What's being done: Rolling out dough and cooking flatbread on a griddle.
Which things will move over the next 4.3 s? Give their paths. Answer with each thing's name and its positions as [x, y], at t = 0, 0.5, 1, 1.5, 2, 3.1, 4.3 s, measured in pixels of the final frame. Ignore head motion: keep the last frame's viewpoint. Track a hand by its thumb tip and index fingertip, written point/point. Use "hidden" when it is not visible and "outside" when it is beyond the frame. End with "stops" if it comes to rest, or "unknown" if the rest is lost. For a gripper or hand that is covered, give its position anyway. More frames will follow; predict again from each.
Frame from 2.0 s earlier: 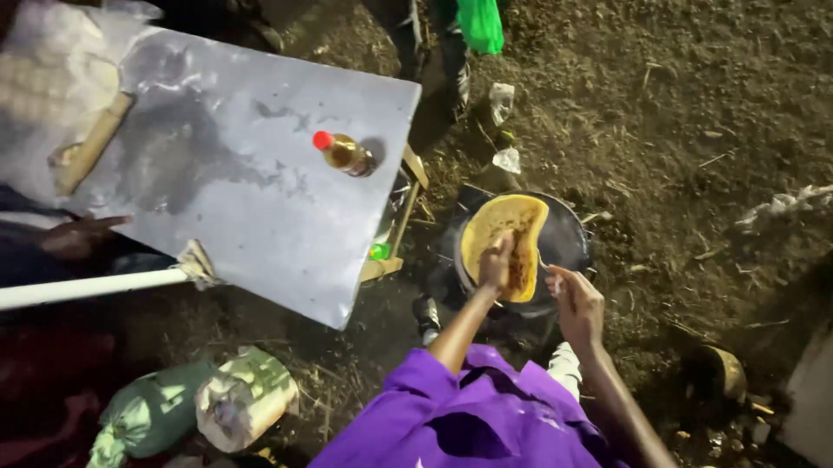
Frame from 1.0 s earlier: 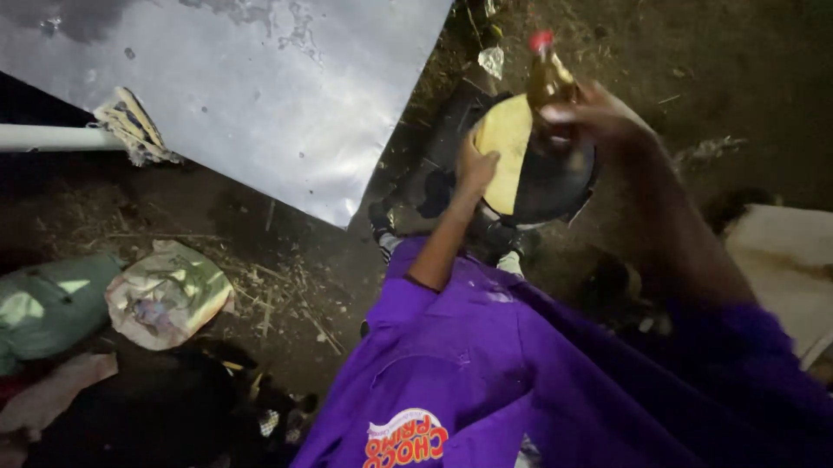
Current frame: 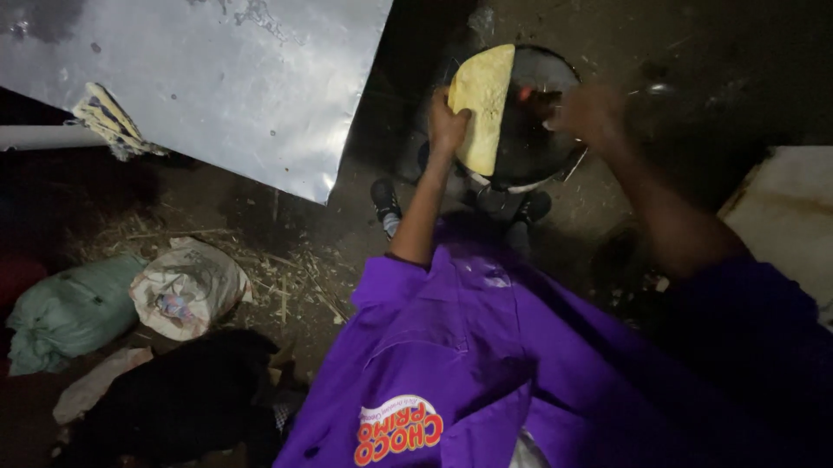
yellow flatbread: [482, 108] [485, 106] [491, 107] [512, 95] [554, 103] [505, 136] [508, 105]
oil bottle with red cap: [557, 107] [566, 139] [562, 124] [591, 148] [645, 146] outside outside
left hand: [468, 109]/[453, 87] [468, 112]/[455, 92] [467, 113]/[455, 94] [515, 113]/[510, 93] [562, 102]/[543, 64] [391, 170]/[389, 161] [420, 189]/[417, 188]
right hand: [558, 148]/[563, 126] [557, 160]/[572, 140] [556, 151]/[581, 130] [569, 157]/[597, 134] [609, 161]/[640, 139] outside [483, 125]/[486, 95]

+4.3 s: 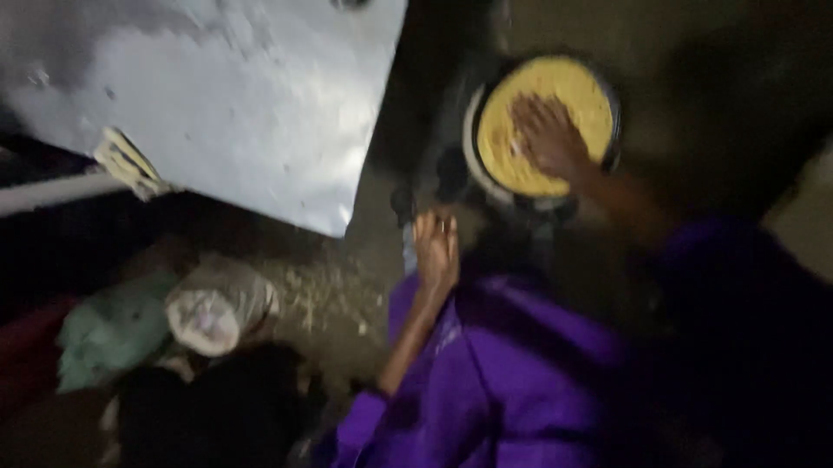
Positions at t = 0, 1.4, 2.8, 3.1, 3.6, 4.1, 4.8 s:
yellow flatbread: [545, 125] [559, 116] [572, 131] [568, 125] [550, 108] [526, 125] [566, 134]
metal spoon: hidden hidden hidden [636, 241] [629, 166] [582, 176] [639, 192]
left hand: [449, 214]/[445, 212] [452, 208]/[452, 207] [578, 195]/[576, 167] [590, 174]/[615, 137] [593, 125]/[587, 82] [505, 101]/[525, 95] [604, 143]/[589, 109]
right hand: [516, 142]/[520, 108] [542, 115]/[550, 84] [555, 209]/[556, 199] [653, 241]/[642, 239] [645, 163]/[638, 149] [596, 196]/[585, 181] [650, 232]/[641, 212]

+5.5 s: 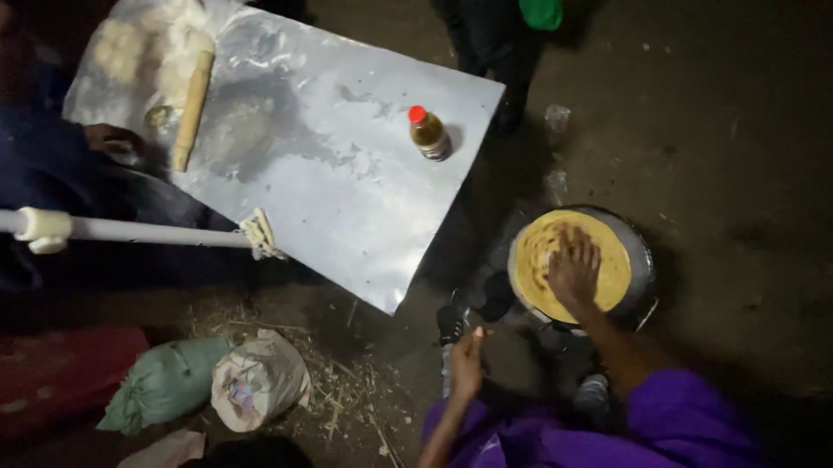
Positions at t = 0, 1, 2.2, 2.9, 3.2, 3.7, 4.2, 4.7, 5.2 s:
yellow flatbread: [570, 265] [592, 275] [581, 257] [583, 262] [577, 252] [583, 254] [554, 251] [582, 252] [580, 254]
metal spoon: hidden hidden [482, 307] [638, 340] [658, 349] [641, 310] [641, 342] [647, 318] [463, 295]
left hand: [477, 327]/[488, 331] [490, 325]/[500, 330] [495, 324]/[508, 333] [611, 320]/[623, 293] [616, 264]/[607, 229] [613, 258]/[598, 227] [552, 252]/[557, 251] [611, 270]/[600, 254] [475, 311]/[485, 314]
right hand: [560, 249]/[580, 228] [591, 259]/[597, 231] [579, 250]/[571, 225] [633, 371]/[626, 361] [681, 381]/[662, 366] [664, 318]/[648, 311] [670, 360]/[658, 354] [644, 360]/[643, 345] [577, 248]/[604, 232]

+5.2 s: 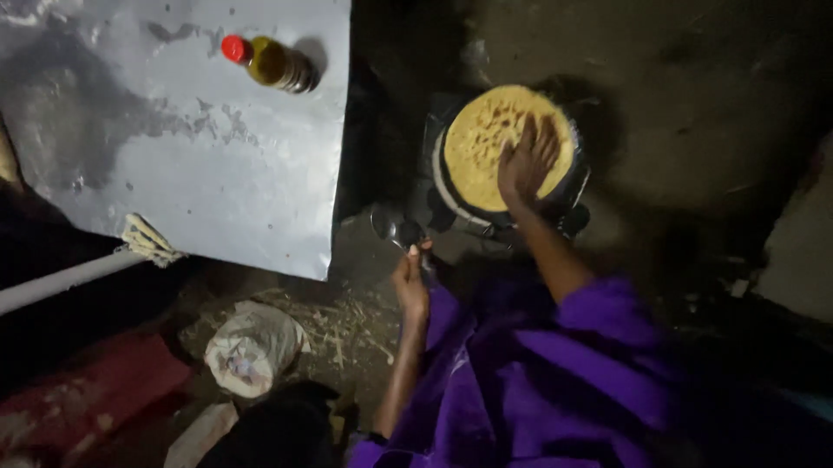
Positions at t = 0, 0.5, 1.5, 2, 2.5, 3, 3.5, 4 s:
yellow flatbread: [509, 147] [489, 146] [493, 164] [499, 163] [506, 136] [495, 146] [477, 151] [491, 143]
metal spoon: [398, 234] [379, 260] [407, 243] [442, 190] [616, 214] [586, 182] [548, 206] [592, 213]
left hand: [413, 248]/[427, 244] [401, 271]/[419, 265] [423, 262]/[440, 259] [461, 217]/[463, 207] [557, 173]/[551, 131] [552, 154]/[529, 115] [427, 165]/[453, 147] [553, 175]/[547, 137]
right hand: [505, 139]/[529, 113] [486, 142]/[488, 113] [484, 168]/[469, 148] [480, 223]/[474, 220] [657, 237]/[650, 232] [614, 184]/[604, 176] [579, 220]/[570, 211] [630, 238]/[620, 231]

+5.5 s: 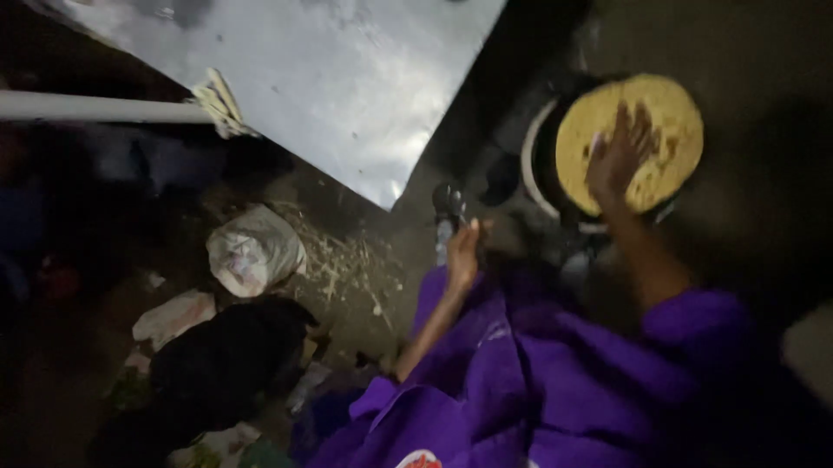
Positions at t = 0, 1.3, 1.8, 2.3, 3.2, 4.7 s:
yellow flatbread: [629, 143] [599, 149] [580, 153] [588, 150] [586, 151] [372, 106]
metal spoon: [453, 208] [691, 205] [659, 203] [669, 217] [665, 214] [385, 130]
left hand: [473, 228]/[486, 229] [662, 169]/[667, 123] [603, 152]/[601, 132] [607, 151]/[605, 136] [611, 155]/[598, 135] [359, 88]/[347, 61]
right hand: [601, 129]/[615, 104] [730, 230]/[715, 220] [666, 221]/[657, 207] [694, 226]/[680, 215] [681, 233]/[673, 221] [426, 123]/[411, 122]

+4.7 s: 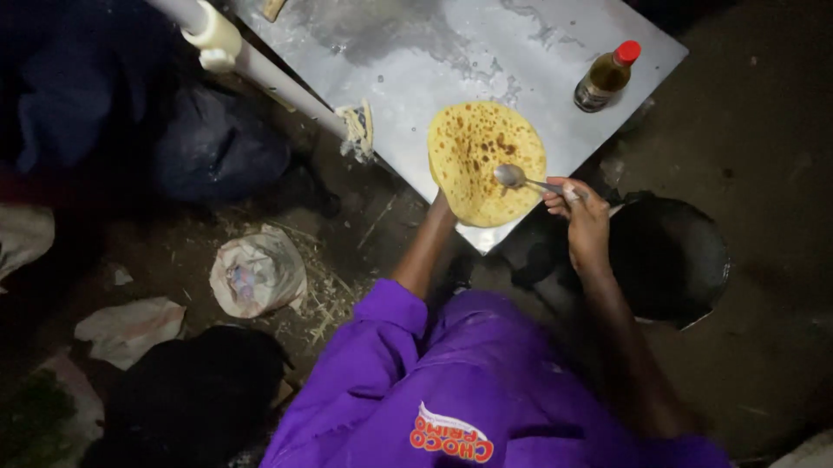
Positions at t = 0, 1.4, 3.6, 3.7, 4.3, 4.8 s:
yellow flatbread: [485, 162] [522, 150] [522, 150] [522, 150] hidden hidden
metal spoon: [526, 181] [553, 195] hidden hidden hidden hidden
left hand: [493, 145]/[483, 123] [290, 135]/[290, 127] outside outside outside outside
right hand: [569, 184]/[551, 181] [588, 245]/[568, 236] [279, 18]/[293, 8] outside outside outside

